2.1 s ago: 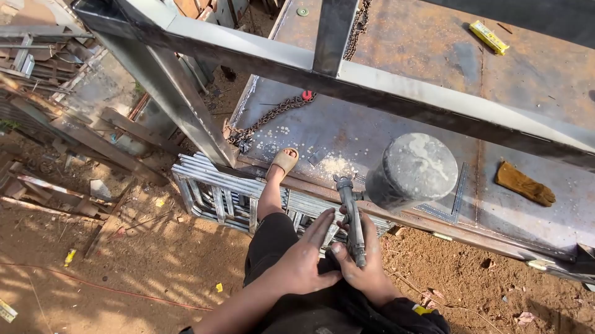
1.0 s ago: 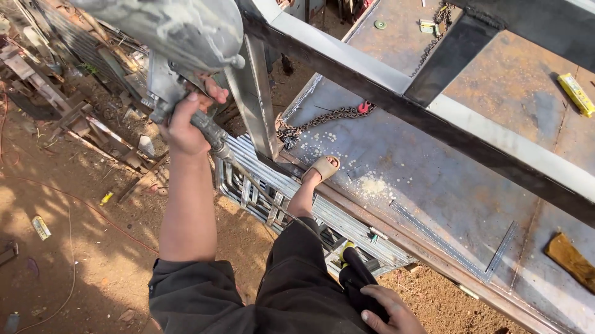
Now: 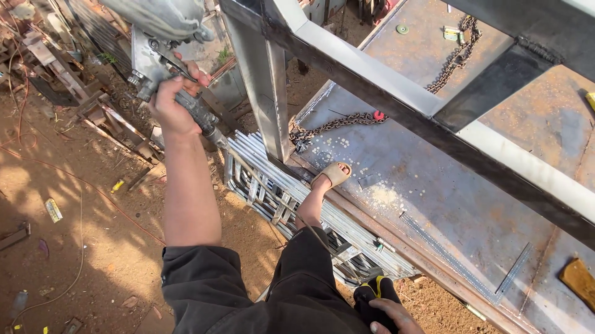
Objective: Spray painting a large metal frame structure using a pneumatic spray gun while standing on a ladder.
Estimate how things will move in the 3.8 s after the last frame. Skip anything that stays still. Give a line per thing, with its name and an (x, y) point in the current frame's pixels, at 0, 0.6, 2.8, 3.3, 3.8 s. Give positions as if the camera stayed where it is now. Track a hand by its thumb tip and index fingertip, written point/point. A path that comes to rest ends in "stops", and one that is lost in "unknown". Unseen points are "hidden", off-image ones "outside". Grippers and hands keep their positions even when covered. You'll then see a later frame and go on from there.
grey pneumatic spray gun with paint cup: (163, 51) (149, 42) (248, 130) (294, 160) (291, 176)
left hand: (183, 82)/(187, 63) (172, 68)/(175, 49) (247, 185)/(236, 163) (284, 205)/(275, 179) (284, 207)/(276, 186)

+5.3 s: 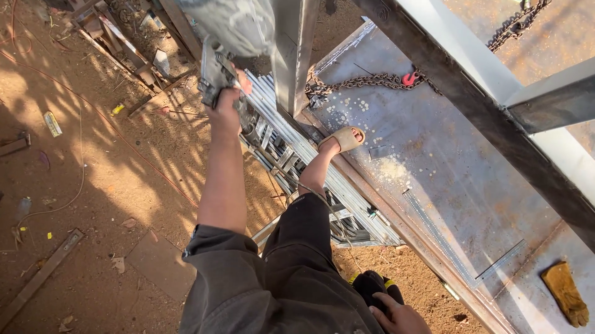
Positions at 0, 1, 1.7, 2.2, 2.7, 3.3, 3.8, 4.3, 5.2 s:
grey pneumatic spray gun with paint cup: (226, 48) (217, 47) (219, 61) (202, 39) outside outside outside outside outside
left hand: (239, 96)/(233, 79) (229, 108)/(231, 89) (242, 124)/(248, 125) (223, 97)/(217, 67) outside outside outside outside outside
right hand: (369, 307)/(372, 295) (362, 311)/(363, 296) (358, 313)/(360, 299) (360, 311)/(361, 297) (358, 304)/(359, 293) (355, 302)/(355, 290) stops

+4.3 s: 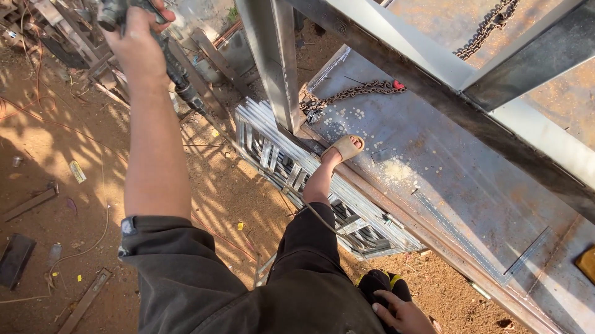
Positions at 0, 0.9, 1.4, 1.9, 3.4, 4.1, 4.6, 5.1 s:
grey pneumatic spray gun with paint cup: (125, 11) (163, 8) (170, 14) (158, 12) (157, 7) (142, 12) (147, 16) (149, 24)
left hand: (147, 16)/outside (182, 31)/(169, 20) (197, 39)/(207, 31) (188, 35)/(183, 19) (183, 31)/(174, 16) (153, 30)/(174, 33) outside (149, 12)/(155, 20)

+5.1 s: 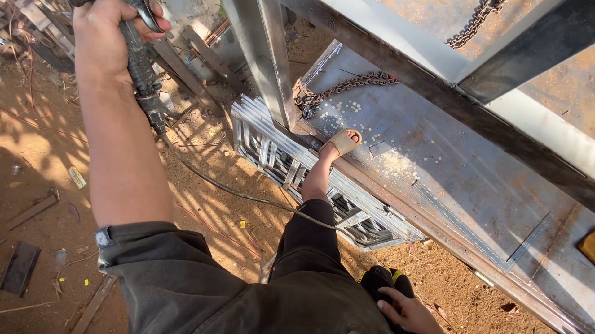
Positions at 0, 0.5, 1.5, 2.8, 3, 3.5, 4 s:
grey pneumatic spray gun with paint cup: (132, 23) (116, 21) (136, 14) (134, 9) (134, 15) (112, 15) (115, 15)
left hand: (131, 11)/(139, 19) outside outside outside outside (119, 13)/(135, 24) (126, 26)/(131, 19)

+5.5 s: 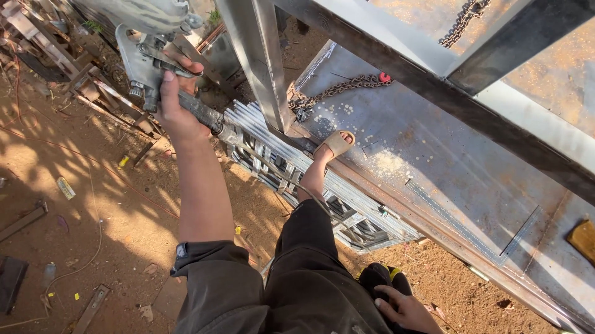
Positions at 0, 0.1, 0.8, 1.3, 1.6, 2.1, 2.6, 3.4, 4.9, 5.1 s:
grey pneumatic spray gun with paint cup: (151, 46) (154, 44) (209, 66) (231, 80) (214, 77) (279, 115) (237, 84) (244, 88) (269, 109) (307, 131)
left hand: (171, 73)/(173, 55) (174, 71)/(174, 52) (224, 110)/(232, 115) (245, 124)/(253, 126) (234, 115)/(243, 115) (278, 150)/(288, 149) (251, 127)/(261, 128) (262, 134)/(263, 132) (279, 154)/(282, 147) (307, 171)/(315, 173)

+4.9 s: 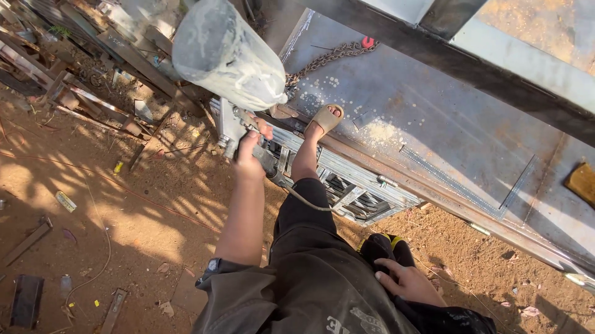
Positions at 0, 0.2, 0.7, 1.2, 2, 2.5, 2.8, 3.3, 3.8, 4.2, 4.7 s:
grey pneumatic spray gun with paint cup: (237, 88) (280, 106) (222, 73) (322, 106) (265, 96) (352, 145) (272, 107) (324, 118) (308, 120) (297, 148) (409, 242)
left hand: (255, 134)/(258, 127) (286, 147)/(295, 149) (256, 126)/(257, 118) (319, 154)/(325, 146) (281, 144)/(279, 131) (342, 181)/(347, 168) (291, 157)/(289, 156) (330, 170)/(329, 150) (323, 168)/(324, 177) (320, 195)/(319, 183) (381, 290)/(381, 214)
right hand: (377, 275)/(374, 263) (376, 276)/(373, 265) (374, 279)/(371, 267) (373, 280)/(370, 267) (373, 283)/(370, 269) (371, 285)/(369, 270) (372, 284)/(371, 270) (369, 282)/(369, 269) (367, 283)/(366, 269) (363, 264)/(371, 252) (379, 260)/(403, 228)

